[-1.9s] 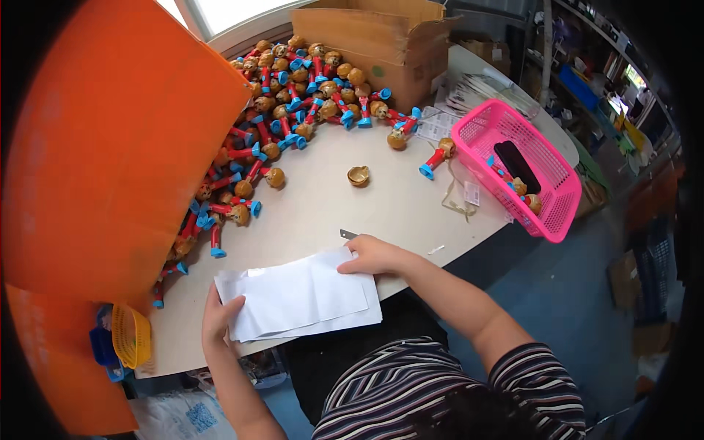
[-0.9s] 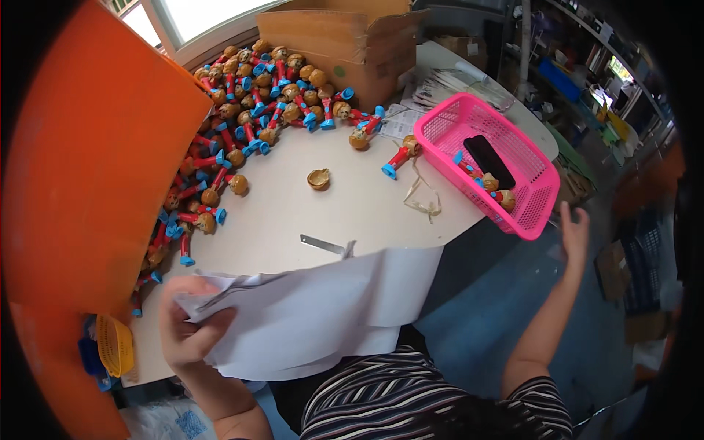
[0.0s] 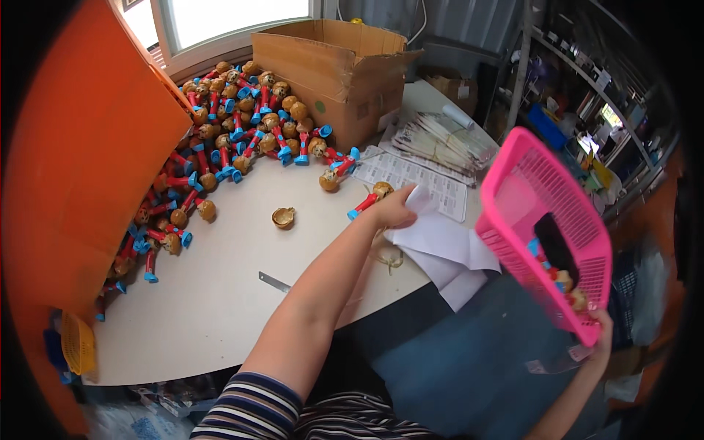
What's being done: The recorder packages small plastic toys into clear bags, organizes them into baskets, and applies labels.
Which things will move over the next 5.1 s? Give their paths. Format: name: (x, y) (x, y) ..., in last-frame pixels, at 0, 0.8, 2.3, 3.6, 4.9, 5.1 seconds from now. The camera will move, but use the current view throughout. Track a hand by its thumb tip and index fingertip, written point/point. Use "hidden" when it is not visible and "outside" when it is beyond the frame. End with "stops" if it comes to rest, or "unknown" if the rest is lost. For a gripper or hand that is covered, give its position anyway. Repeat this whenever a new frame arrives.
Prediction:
stack of white paper sheets: (442, 244) (355, 199) stops
pink plastic basket: (547, 233) (432, 209) stops
folded white paper sheet: (458, 115) (458, 115) (472, 125) (355, 245) (276, 275) (295, 268)
clear plastic bag with printed header: hidden hidden hidden (227, 297) (212, 343) (212, 343)
left hand: (417, 220)/(426, 196) (342, 170)/(338, 155) (329, 354)/(322, 352) (213, 278)/(189, 272) (252, 282)/(212, 252) (237, 264)/(214, 244)
right hand: (593, 312)/(586, 299) (509, 236)/(503, 242) (470, 138)/(480, 124) (383, 236)/(371, 247) (298, 283)/(297, 275) (335, 279)/(332, 268)

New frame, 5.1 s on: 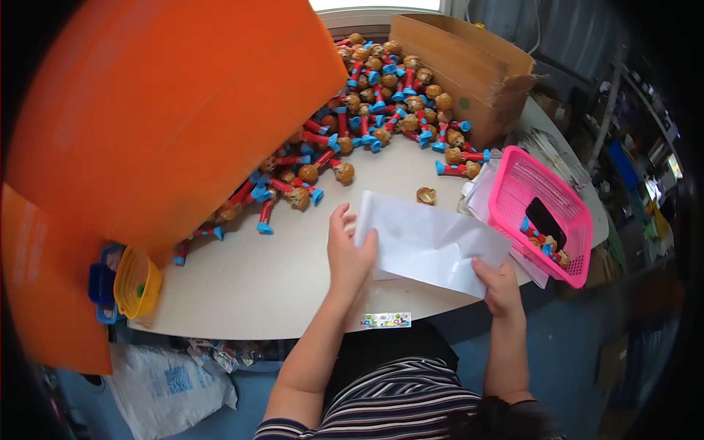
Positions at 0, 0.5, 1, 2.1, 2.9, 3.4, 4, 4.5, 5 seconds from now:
pink plastic basket: (541, 214) (540, 216) (597, 208) (527, 213) stops
folded white paper sheet: (431, 244) (467, 255) (515, 224) hidden hidden hidden hidden hidden hidden
clear plastic bag with printed header: (385, 297) (385, 297) (385, 297) (385, 277) (312, 283) (323, 252) (311, 259) (281, 275) (284, 268)
dark metal blade: hidden hidden hidden (410, 251) (416, 257) (420, 262) stops
left hand: (376, 231)/(350, 208) (435, 239)/(438, 229) (485, 214)/(489, 206) (375, 231)/(359, 223) (343, 250)/(345, 234) (366, 282)/(354, 258) (355, 280)/(336, 260) (281, 345)/(267, 335) (338, 304)/(316, 284)
right hand: (472, 260)/(466, 250) (562, 262)/(543, 264) (615, 274)/(607, 266) (422, 274)/(424, 264) (358, 252)/(354, 250) (371, 253)/(373, 262) (359, 262)/(365, 270) (322, 300)/(313, 294) (346, 302)/(335, 284)

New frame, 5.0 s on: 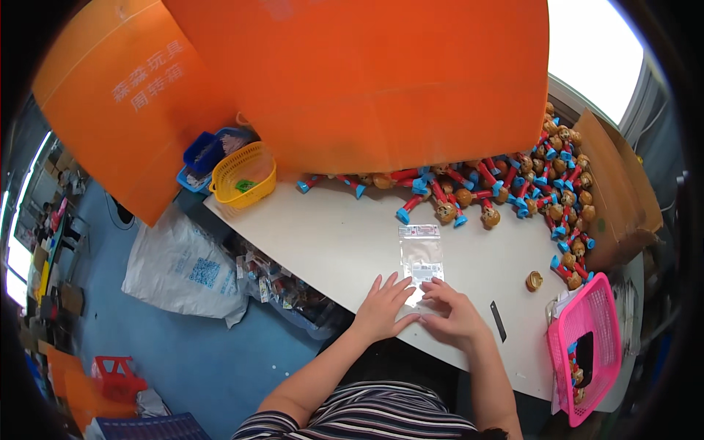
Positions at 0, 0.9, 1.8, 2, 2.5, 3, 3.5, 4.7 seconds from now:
clear plastic bag with printed header: (421, 262) (419, 270) (415, 270) stops
red and blue toy with brown head: (487, 207) (469, 251) (461, 270) (458, 272) (462, 275) (468, 272) (468, 278) (468, 278)
left hand: (416, 317)/(412, 289) (417, 312)/(408, 286) (429, 324)/(431, 300) (418, 314)/(418, 293) (413, 317)/(414, 305) (418, 307)/(415, 301) (422, 303)/(418, 301) (416, 317)/(424, 304)
right hand: (426, 320)/(428, 300) (485, 261)/(482, 264) (481, 277)/(478, 282) (470, 280)/(477, 279) (471, 285)/(480, 283) (479, 285)/(482, 284) (475, 290)/(482, 288) (432, 294)/(432, 304)

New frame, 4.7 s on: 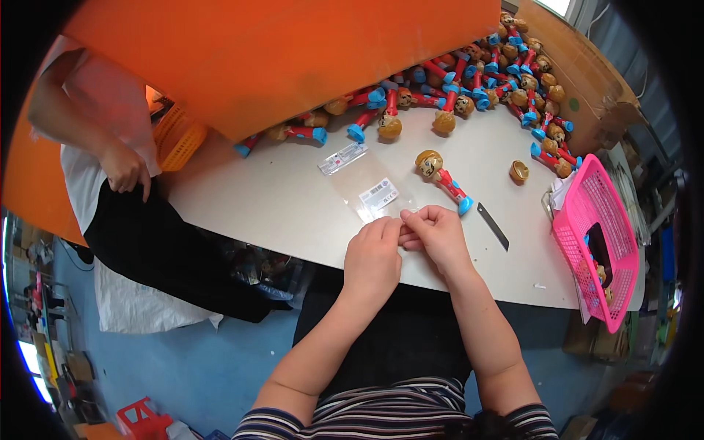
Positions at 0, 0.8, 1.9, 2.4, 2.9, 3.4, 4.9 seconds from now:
clear plastic bag with printed header: (372, 192) (371, 195) (367, 207) (377, 203) (371, 204) (366, 212) (366, 213)
red and blue toy with brown head: (443, 180) (443, 180) (445, 189) (448, 253) (446, 240) (428, 248) (399, 238)
left hand: (394, 244)/(399, 224) (385, 231)/(386, 224) (403, 239)/(408, 232) (406, 228)/(407, 221) (414, 229)/(413, 222) (417, 234)/(418, 228) (414, 250)/(414, 242)
right hand: (405, 210)/(409, 223) (404, 231)/(415, 192) (461, 211)/(465, 203) (461, 271)/(470, 257) (456, 263)/(465, 247) (438, 268)/(447, 247) (428, 274)/(436, 262)

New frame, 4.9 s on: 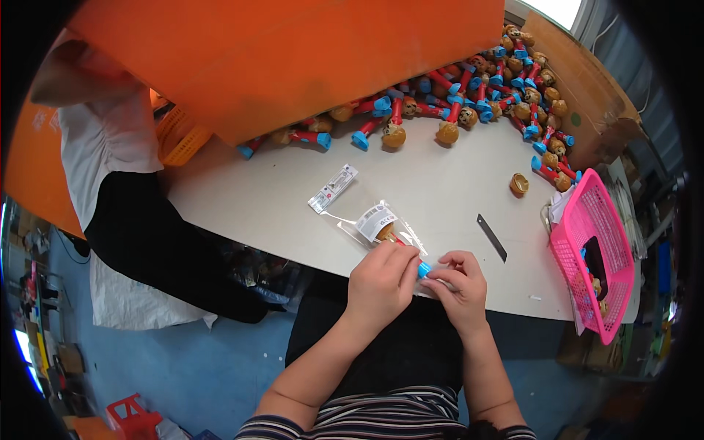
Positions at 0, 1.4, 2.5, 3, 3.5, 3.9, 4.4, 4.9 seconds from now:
clear plastic bag with printed header: (368, 220) (394, 219) (399, 220) (404, 215) (399, 215) (399, 215) (401, 219) (399, 222)
red and blue toy with brown head: (400, 246) (394, 227) (401, 222) (406, 218) (401, 220) (401, 220) (402, 220) (400, 226)
left hand: (414, 259)/(414, 251) (421, 297)/(422, 287) (272, 188)/(273, 191) (209, 170)/(218, 170) (134, 117)/(133, 111) (271, 204)/(261, 181) (396, 285)/(405, 275) (384, 278)/(384, 272)
right hand: (427, 282)/(435, 271) (431, 277)/(432, 263) (445, 263)/(451, 263) (448, 262)/(453, 263) (436, 274)/(440, 271) (463, 270)/(465, 257) (445, 272)/(443, 263) (443, 269)/(444, 263)

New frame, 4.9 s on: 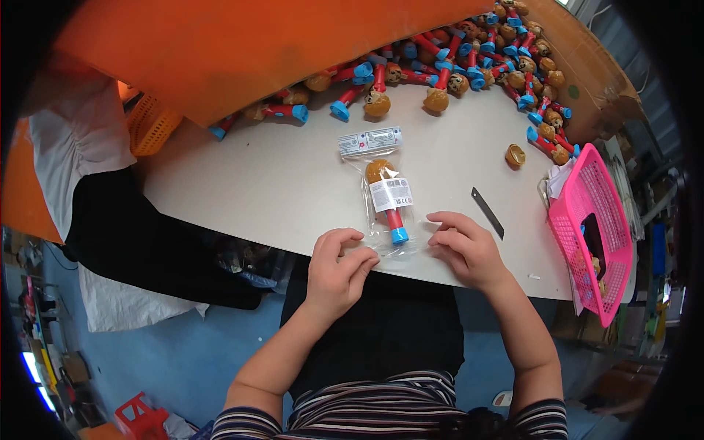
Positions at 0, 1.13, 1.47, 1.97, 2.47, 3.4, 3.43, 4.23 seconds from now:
clear plastic bag with printed header: (386, 198) (385, 198) (390, 198) (391, 206) (361, 268) hidden hidden hidden
red and blue toy with brown head: (388, 202) (387, 203) (392, 203) (393, 213) (365, 275) hidden hidden hidden
left hand: (373, 260)/(372, 253) (376, 246)/(363, 238) (381, 229)/(368, 215) (382, 246)/(368, 227) (348, 276)/(350, 263) (278, 210)/(275, 207) (294, 226)/(283, 218) (341, 273)/(337, 256)
right hand: (436, 247)/(438, 242) (432, 247)/(427, 243) (429, 232)/(427, 224) (432, 238)/(430, 233) (398, 304)/(398, 299) (442, 298)/(445, 292) (436, 299)/(443, 290) (406, 291)/(421, 272)

